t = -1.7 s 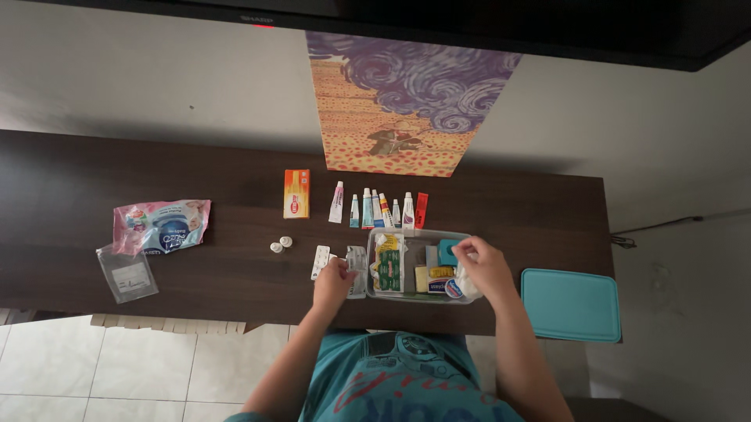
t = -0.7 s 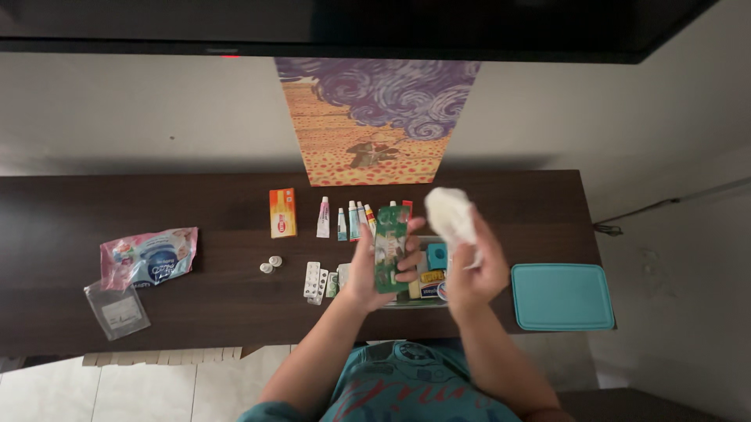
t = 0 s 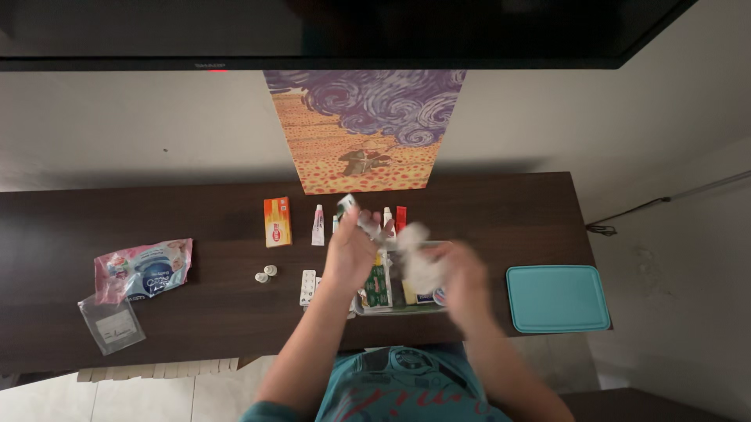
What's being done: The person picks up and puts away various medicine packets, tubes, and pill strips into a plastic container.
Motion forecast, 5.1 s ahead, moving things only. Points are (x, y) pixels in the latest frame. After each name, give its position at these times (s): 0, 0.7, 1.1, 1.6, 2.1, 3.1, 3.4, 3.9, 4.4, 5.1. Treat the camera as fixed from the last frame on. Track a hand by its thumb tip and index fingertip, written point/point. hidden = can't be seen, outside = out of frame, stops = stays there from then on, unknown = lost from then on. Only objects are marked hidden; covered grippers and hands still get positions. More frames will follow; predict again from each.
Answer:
white wet wipe: (420, 264) (488, 225) (434, 218) (394, 261) (401, 285) (410, 316) (404, 312) (404, 311) (405, 310) (443, 310)
large green and silver medicine strip: (364, 222) (405, 235) (408, 267) (382, 220) (399, 231) (370, 276) (366, 272) (361, 275) (370, 272) (368, 282)
left hand: (352, 210)/(369, 212) (401, 233)/(398, 199) (382, 221)/(426, 202) (357, 198)/(382, 187) (359, 209)/(391, 191) (356, 266)/(349, 253) (335, 269)/(326, 259) (362, 278)/(355, 245) (363, 280)/(358, 266) (314, 292)/(294, 285)
right hand: (452, 248)/(433, 253) (533, 219)/(504, 202) (384, 317)/(403, 249) (394, 287)/(393, 274) (402, 279)/(395, 273) (389, 284)/(388, 281) (380, 288)/(389, 272) (374, 296)/(382, 262) (379, 280)/(391, 269) (422, 272)/(425, 271)

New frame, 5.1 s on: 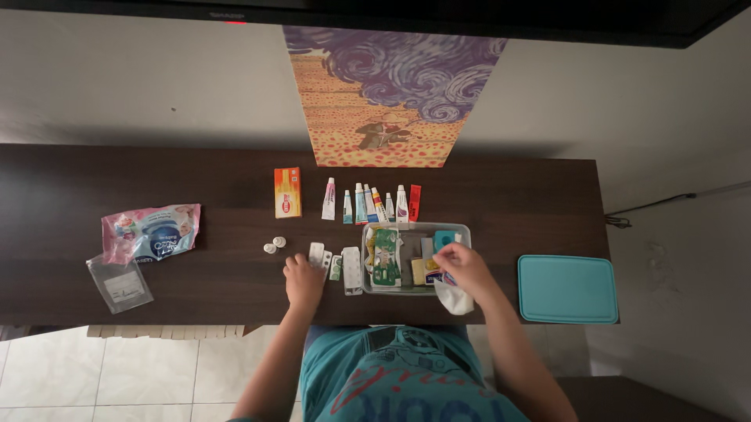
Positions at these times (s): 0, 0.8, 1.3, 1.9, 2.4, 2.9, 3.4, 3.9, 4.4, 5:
white wet wipe: (453, 297) (444, 260) (446, 270) (449, 238) (429, 239) (420, 230) (445, 248) (408, 250) stops
small white blister pack: (316, 254) (348, 233) hidden hidden hidden hidden (403, 237) (388, 249) stops
left hand: (322, 269)/(303, 261) (344, 241)/(345, 240) (462, 361)/(463, 353) (414, 245)/(427, 238) (412, 218)/(424, 209) (399, 215)/(420, 201) (397, 218)/(406, 211) (328, 240)/(328, 233) (322, 271)/(311, 260) (351, 270)/(338, 266)
right hand: (435, 257)/(437, 256) (441, 260)/(447, 229) (474, 233)/(461, 228) (437, 246)/(449, 209) (414, 244)/(417, 229) (410, 246)/(414, 211) (434, 254)/(430, 248) (392, 257)/(396, 251) stops

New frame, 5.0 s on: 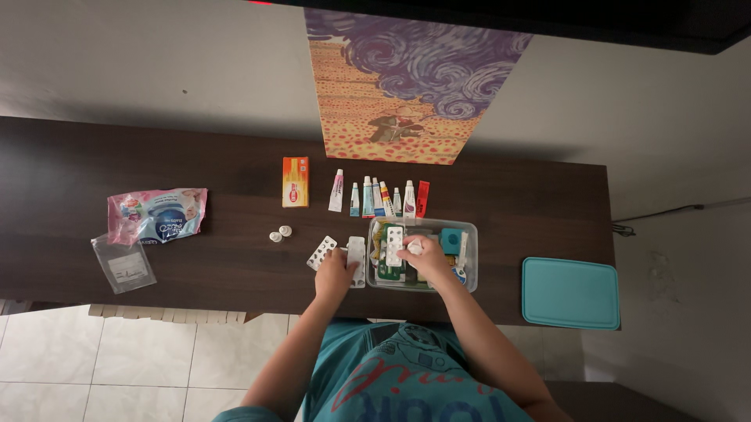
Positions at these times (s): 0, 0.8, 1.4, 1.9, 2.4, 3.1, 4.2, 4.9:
white wet wipe: (414, 247) (416, 247) (409, 245) (449, 238) (472, 248) (404, 244) (441, 265) (408, 260)
small white blister pack: (394, 246) (395, 246) (386, 245) (422, 234) (458, 248) (455, 241) stops
silver blister pack with round pills: hidden (352, 261) (354, 252) (338, 240) (367, 242) (392, 223) (413, 242) (383, 250)
long white blister pack: (356, 260) (314, 254) stops
left hand: (357, 264)/(343, 260) (350, 268)/(335, 253) (357, 265)/(345, 249) (341, 242)/(334, 239) (364, 238)/(364, 231) (376, 224)/(407, 216) (346, 263)/(333, 250) (347, 261)/(341, 257)
right hand: (398, 254)/(402, 245) (398, 253)/(401, 245) (392, 253)/(395, 242) (429, 242)/(429, 237) (459, 252)/(468, 247) (398, 275)/(387, 243) (423, 260)/(424, 255) (393, 259)/(397, 258)

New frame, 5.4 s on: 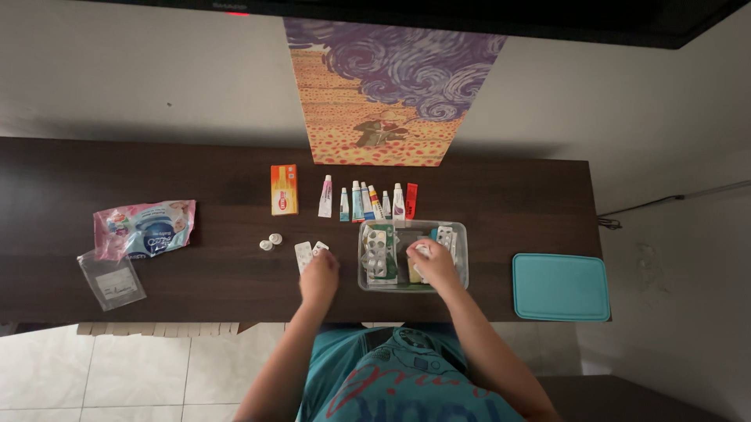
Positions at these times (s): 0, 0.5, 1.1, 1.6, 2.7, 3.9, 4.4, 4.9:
white wet wipe: (422, 253) (404, 240) (423, 257) (420, 232) (414, 262) hidden (459, 242) (433, 287)
small white blister pack: (445, 239) (445, 239) (445, 239) (445, 239) (445, 239) (445, 243) (443, 241) (394, 245)
small green and white medicine strip: hidden hidden (397, 241) (400, 250) (386, 244) stops
long white blister pack: (303, 256) (303, 256) (303, 256) (303, 256) (303, 256) (303, 256) (310, 258) (326, 255)
left hand: (334, 259)/(329, 259) (375, 234)/(400, 228) (384, 226)/(394, 230) (382, 232)/(404, 226) (365, 233)/(359, 218) (318, 269)/(297, 270) (320, 267)/(300, 263) (335, 265)/(315, 256)
right hand: (406, 251)/(409, 249) (400, 248)/(395, 226) (405, 257)/(409, 245) (424, 248)/(416, 229) (390, 247)/(391, 248) (446, 250)/(458, 258) (439, 254)/(456, 261) (400, 254)/(407, 255)

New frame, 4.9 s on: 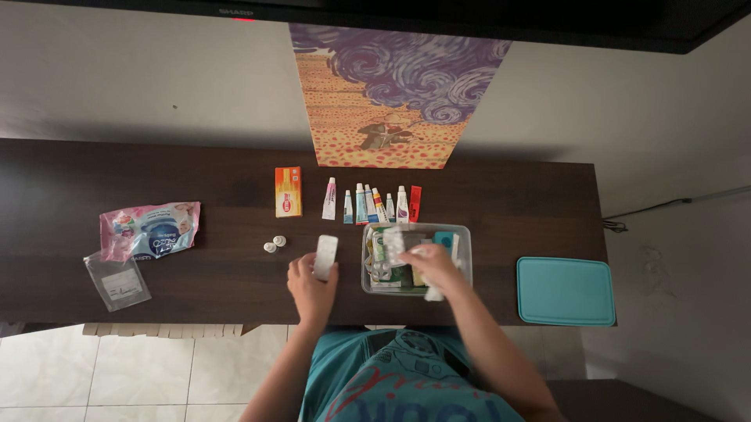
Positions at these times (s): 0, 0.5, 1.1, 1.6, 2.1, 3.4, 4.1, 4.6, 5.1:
white wet wipe: (433, 288) (419, 280) (398, 229) (441, 242) (418, 287) (419, 289) (460, 289) (463, 248) (386, 249)
small white blister pack: (394, 246) (378, 255) hidden hidden hidden (374, 248) hidden hidden hidden
long white blister pack: (325, 257) (342, 249) (361, 245) (378, 241) (371, 242) (393, 245) (441, 241) (443, 246) (419, 251)
blister pack with dark spots: (321, 257) (321, 257) (321, 257) (321, 257) (321, 257) (323, 259) (362, 252) (374, 250) (369, 245)
left hand: (334, 266)/(314, 257) (342, 258)/(344, 239) (382, 236)/(406, 224) (374, 227)/(383, 223) (366, 232)/(387, 227) (321, 264)/(312, 258) (349, 231)/(387, 239) (360, 232)/(390, 234) (369, 235)/(394, 226)
right hand: (400, 255)/(407, 256) (384, 258)/(397, 268) (396, 261)/(389, 231) (448, 252)/(439, 236) (422, 270)/(417, 267) (399, 259)/(402, 253) (446, 255)/(448, 246) (457, 248)/(464, 241) (397, 281)/(386, 254)

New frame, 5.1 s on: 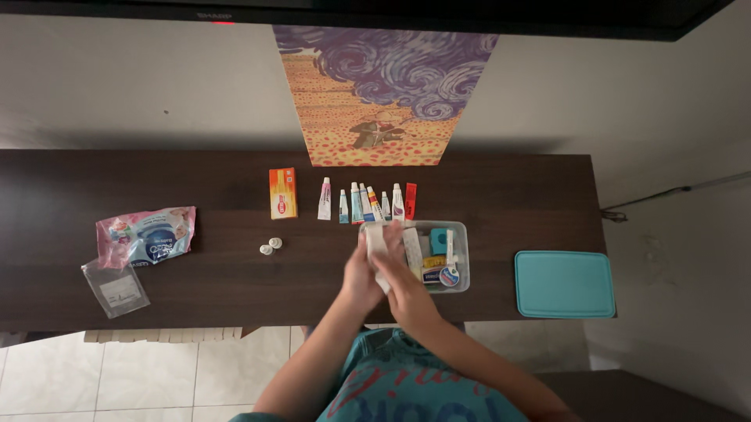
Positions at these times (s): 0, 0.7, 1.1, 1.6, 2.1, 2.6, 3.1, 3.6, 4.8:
white wet wipe: (378, 252) (438, 288) (434, 293) (428, 285) (419, 280) (414, 279) (411, 285) (398, 285) (410, 287)
long white blister pack: (413, 251) (413, 251) (412, 249) (408, 250) (394, 252) (390, 252) (386, 256) (365, 254) hidden
blister pack with dark spots: (362, 248) (356, 241) (370, 253) (370, 252) (373, 256) (369, 256) (344, 250) (339, 259) (366, 255)
left hand: (362, 238)/(386, 228) (355, 232)/(359, 224) (372, 249)/(362, 233) (374, 264)/(368, 241) (377, 279)/(373, 238) (371, 280)/(373, 237) (348, 275)/(339, 227) (340, 284)/(338, 234) (366, 282)/(367, 234)
right hand: (390, 284)/(377, 257) (441, 252)/(437, 254) (413, 252)/(423, 249) (410, 248)/(419, 249) (397, 247)/(402, 248) (394, 247)/(399, 247) (393, 250)/(395, 250) (376, 251)/(385, 253) (385, 262)/(388, 247)

